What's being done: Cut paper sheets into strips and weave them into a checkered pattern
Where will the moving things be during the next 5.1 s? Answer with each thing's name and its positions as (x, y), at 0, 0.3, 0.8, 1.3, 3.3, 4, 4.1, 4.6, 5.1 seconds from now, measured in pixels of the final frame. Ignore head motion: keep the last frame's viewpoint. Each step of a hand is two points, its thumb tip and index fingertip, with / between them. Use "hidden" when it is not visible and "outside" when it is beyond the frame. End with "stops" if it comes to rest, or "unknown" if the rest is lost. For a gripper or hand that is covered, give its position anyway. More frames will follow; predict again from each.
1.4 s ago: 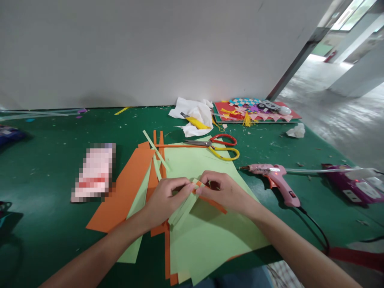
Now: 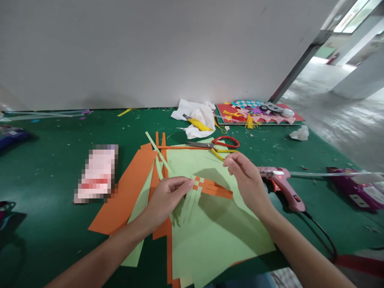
woven orange and green paper strips: (197, 185) (196, 183) (196, 185) (196, 180) (182, 170) (180, 172) (181, 172) (173, 166) (172, 165)
pink hot glue gun: (279, 179) (279, 179) (279, 179) (279, 179) hidden (284, 154) stops
left hand: (195, 181)/(194, 196) (193, 180)/(192, 193) (198, 186)/(198, 196) (193, 179)/(195, 187) (188, 171)/(184, 175) (183, 171)/(182, 177) (184, 172)/(182, 178) (175, 166)/(173, 169) (175, 165)/(173, 168)
right hand: (229, 158)/(227, 167) (205, 185)/(205, 180) (203, 188)/(199, 192) (229, 160)/(227, 166) unknown

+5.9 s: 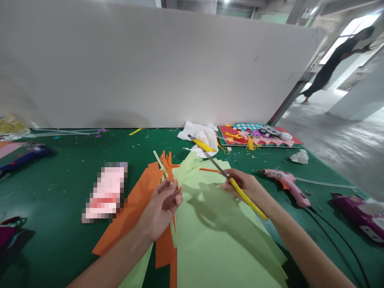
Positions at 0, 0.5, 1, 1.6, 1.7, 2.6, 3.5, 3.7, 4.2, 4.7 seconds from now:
woven orange and green paper strips: (176, 183) (177, 183) (175, 183) (180, 187) (180, 187) (183, 190) stops
scissors with red and yellow handles: (227, 176) (216, 194) (215, 195) (220, 202) (220, 202) (212, 207) (213, 208) (214, 209) (212, 206) (212, 206)
left hand: (177, 184)/(172, 185) (181, 184)/(175, 190) (180, 184)/(177, 187) (182, 187)/(174, 194) (184, 187)/(173, 196) (188, 192)/(185, 201) (188, 193)/(189, 205) (187, 192)/(190, 204) (183, 189)/(189, 206) (184, 193)/(190, 206)
right hand: (220, 185)/(219, 177) (214, 206)/(210, 191) (213, 210)/(210, 195) (218, 213)/(213, 213) (217, 216)/(211, 213) (207, 223)/(204, 219) (211, 224)/(212, 224) (211, 223)/(221, 228) (208, 224)/(214, 224) (207, 223)/(214, 223)

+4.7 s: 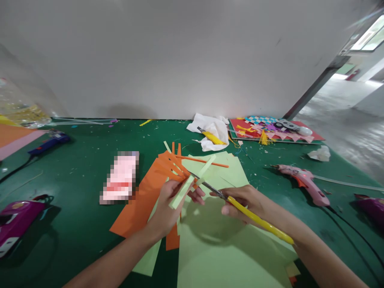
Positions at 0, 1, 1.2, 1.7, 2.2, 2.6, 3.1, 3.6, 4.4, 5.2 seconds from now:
left hand: (196, 181)/(202, 194) (200, 182)/(204, 202) (201, 182)/(205, 202) (201, 184)/(203, 205) (201, 182)/(205, 207) (200, 184)/(202, 205) (199, 182)/(201, 205) (198, 181)/(198, 206) (199, 179)/(203, 205) (203, 183)/(207, 203)
right hand: (219, 212)/(225, 212) (217, 211)/(224, 214) (218, 211)/(213, 205) (222, 209)/(223, 217) (221, 215)/(220, 212) (218, 213)/(225, 217) (219, 211)/(225, 215) (217, 210)/(224, 215) (217, 211)/(220, 212) (222, 211)/(232, 217)

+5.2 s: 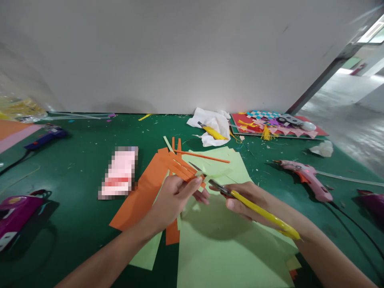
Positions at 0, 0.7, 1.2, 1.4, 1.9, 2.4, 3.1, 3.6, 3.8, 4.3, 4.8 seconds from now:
woven orange and green paper strips: (197, 178) (197, 177) (197, 177) (197, 178) (196, 178) (196, 178) (196, 177) (208, 188) (212, 191) (210, 193) (206, 186)
scissors with red and yellow handles: (227, 191) (226, 192) (225, 192) (226, 193) (226, 193) (225, 192) (228, 180) (230, 172) (232, 169) (234, 172) (239, 162)
left hand: (203, 178)/(207, 198) (204, 178)/(207, 198) (204, 178)/(205, 201) (205, 178)/(205, 201) (203, 179)/(204, 200) (203, 181)/(204, 200) (203, 177)/(205, 197) (215, 189)/(211, 200) (217, 194)/(214, 197) (211, 193)/(218, 195) (206, 180)/(202, 174)
right hand: (223, 206)/(234, 213) (222, 207)/(230, 216) (222, 207)/(230, 215) (221, 210)/(233, 215) (219, 207)/(223, 211) (218, 206)/(225, 211) (221, 188)/(216, 186) unknown

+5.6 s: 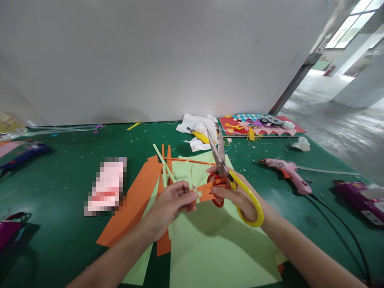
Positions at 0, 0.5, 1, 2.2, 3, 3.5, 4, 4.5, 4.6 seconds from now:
woven orange and green paper strips: (197, 194) (177, 180) (173, 178) (173, 178) (182, 184) stops
scissors with red and yellow handles: (223, 170) (227, 162) (216, 188) (216, 189) (212, 197) stops
left hand: (199, 192)/(193, 195) (180, 184)/(175, 187) (178, 177)/(175, 186) (177, 178)/(174, 180) (187, 184)/(183, 186) (187, 183)/(184, 195) (186, 186)/(182, 196) stops
right hand: (212, 187)/(209, 173) (221, 173)/(217, 166) (212, 203)/(208, 192) (212, 206)/(210, 197) (213, 206)/(215, 220) (206, 210)/(205, 215) (205, 212)/(216, 216) stops

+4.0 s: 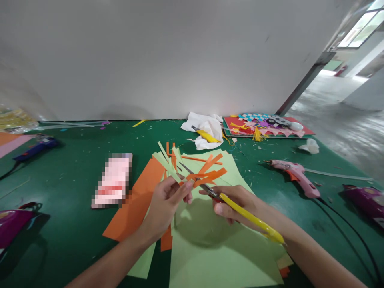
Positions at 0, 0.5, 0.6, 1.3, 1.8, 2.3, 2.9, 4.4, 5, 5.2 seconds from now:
left hand: (191, 183)/(187, 193) (190, 183)/(187, 192) (191, 183)/(188, 195) (193, 182)/(193, 199) (193, 183)/(194, 203) (191, 182)/(192, 204) (192, 183)/(192, 202) (191, 184)/(192, 208) (193, 184)/(194, 205) (194, 182)/(194, 209)

